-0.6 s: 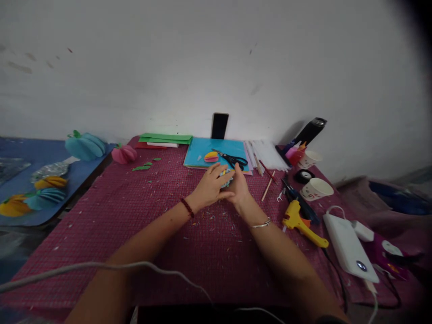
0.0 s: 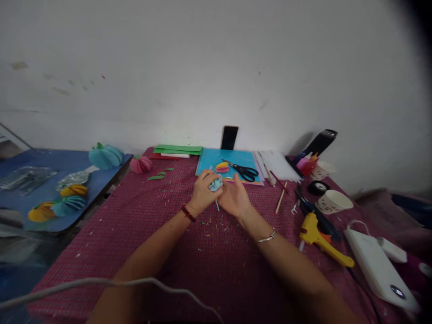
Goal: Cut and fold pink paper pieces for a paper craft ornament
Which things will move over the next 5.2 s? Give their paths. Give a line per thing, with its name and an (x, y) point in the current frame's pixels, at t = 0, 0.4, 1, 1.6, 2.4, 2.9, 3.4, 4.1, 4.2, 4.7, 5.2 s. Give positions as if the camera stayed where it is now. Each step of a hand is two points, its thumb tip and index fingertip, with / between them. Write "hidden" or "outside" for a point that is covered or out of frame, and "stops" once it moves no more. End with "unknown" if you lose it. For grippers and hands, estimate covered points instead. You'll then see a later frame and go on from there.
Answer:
crumpled ball of paper scraps: (215, 184) (184, 158) (185, 162) stops
yellow paper cutout: (222, 166) (222, 166) (222, 166) (222, 166) (222, 166) (222, 166) (222, 166) (224, 165) (225, 159) (204, 186) (189, 207)
black-handled scissors: (242, 170) (242, 170) (242, 170) (242, 170) (242, 170) (242, 170) (242, 170) (240, 168) (240, 168) (262, 200) (270, 211)
left hand: (218, 185)/(220, 178) (188, 156)/(184, 155) (186, 158)/(179, 152) (193, 183)/(193, 176) (197, 221)/(203, 213) (196, 219)/(202, 212) (202, 212)/(201, 208) (223, 161)/(220, 161) (221, 159)/(218, 160) (204, 190)/(199, 187) (190, 204)/(190, 202)
right hand: (233, 170)/(217, 177) (230, 183)/(227, 184) (248, 205)/(242, 205) (232, 208)/(229, 213) (180, 184)/(171, 176) unknown

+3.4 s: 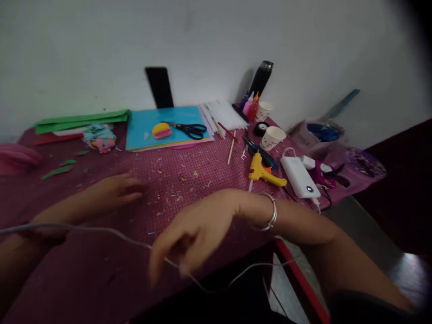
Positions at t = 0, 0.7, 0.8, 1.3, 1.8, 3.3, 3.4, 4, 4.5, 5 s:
yellow paper cutout: (161, 128) (161, 127) (157, 118) (125, 161) (118, 193) (133, 200) (133, 206) (138, 218) (142, 222) (138, 222)
round pink paper cutouts: (163, 134) (163, 134) (160, 128) (163, 133) (163, 133) (156, 189) (157, 189) (160, 194) (163, 196) (155, 192)
black-handled scissors: (187, 129) (183, 127) (184, 127) (211, 156) (221, 164) stops
left hand: (141, 192)/(143, 187) (158, 121)/(154, 124) (151, 119)/(148, 122) (124, 166)/(119, 164) (114, 191)/(118, 187) (133, 199)/(132, 188) (131, 196)/(136, 187) (148, 200)/(151, 186) (157, 202)/(157, 187) (148, 193)/(146, 199)
right hand: (184, 237)/(171, 244) (195, 132)/(189, 127) (195, 131)/(189, 125) (221, 160)/(215, 153) (192, 141)/(185, 126) (159, 185)/(160, 183) (159, 186)/(161, 184) (161, 189)/(163, 188) (160, 191)/(161, 191) (156, 194)/(160, 197)

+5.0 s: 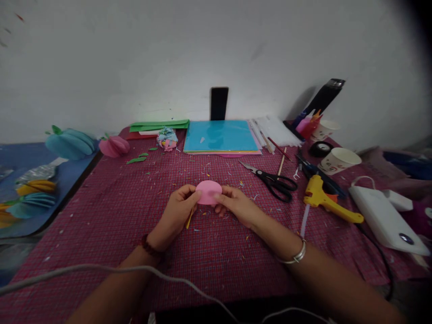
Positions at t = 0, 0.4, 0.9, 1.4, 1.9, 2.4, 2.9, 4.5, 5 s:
yellow paper cutout: (191, 216) (190, 218) (184, 215) (193, 223) (191, 221) (185, 216) hidden hidden (207, 159)
round pink paper cutouts: (209, 193) (211, 199) (202, 189) (205, 193) (206, 194) (204, 198) (205, 203) (131, 190) (131, 190)
left hand: (204, 192)/(199, 197) (206, 192)/(201, 199) (199, 193)/(197, 201) (198, 191)/(192, 206) (199, 190)/(195, 202) (201, 191)/(199, 200) unknown
right hand: (212, 194)/(211, 199) (217, 191)/(212, 197) (219, 194)/(212, 199) (220, 199)/(211, 199) (218, 205)/(209, 196) (214, 196)/(213, 200) (221, 197)/(224, 191) (215, 201)/(209, 201) (253, 160)/(246, 161)

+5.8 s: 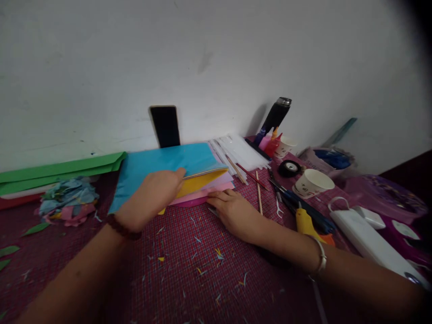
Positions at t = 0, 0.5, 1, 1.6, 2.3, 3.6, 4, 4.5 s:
yellow paper cutout: (162, 212) (149, 208) (150, 202) (145, 206) (151, 202) hidden hidden hidden
large pink paper sheet: (213, 188) (213, 188) (213, 188) (213, 188) (213, 188) (186, 189) (189, 188) (188, 198)
left hand: (179, 182)/(180, 178) (184, 185)/(173, 185) (178, 180)/(169, 187) (180, 188)/(170, 186) (177, 179)/(167, 185) (175, 177)/(179, 181) (175, 177)/(178, 181) (170, 178)/(177, 181)
right hand: (215, 208)/(204, 204) (204, 190)/(187, 181) (199, 190)/(192, 187) (195, 180)/(191, 179) (197, 199)/(186, 185) (195, 191)/(195, 195) (192, 198)/(191, 197) (211, 224)/(202, 213)

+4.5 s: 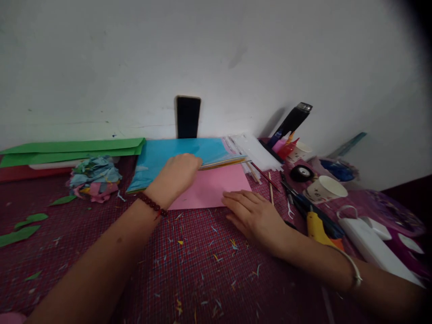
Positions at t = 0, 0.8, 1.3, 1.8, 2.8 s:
stack of colored paper with blue top: (185, 157) (185, 156) (183, 157) (192, 165) (192, 165)
large pink paper sheet: (208, 188) (209, 187) (221, 251) (236, 307) outside
left hand: (191, 168)/(195, 171) (191, 167)/(193, 171) (191, 170)/(193, 173) (204, 150)/(196, 144) unknown
right hand: (229, 215)/(221, 204) (211, 205)/(208, 206) (266, 296)/(245, 290) outside outside

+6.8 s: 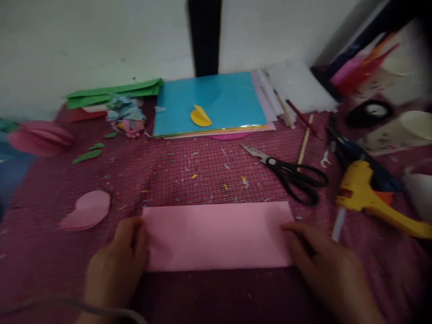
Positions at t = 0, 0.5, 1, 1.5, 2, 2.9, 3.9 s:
large pink paper sheet: (217, 236) (202, 235) (215, 238) (213, 233) (204, 232) (216, 235) (220, 230)
right hand: (291, 234)/(281, 230) (290, 233)/(278, 228) (288, 232)/(279, 228) (281, 236)/(271, 229) (282, 231)/(273, 228) (223, 265)/(226, 214) (179, 307)/(177, 239)

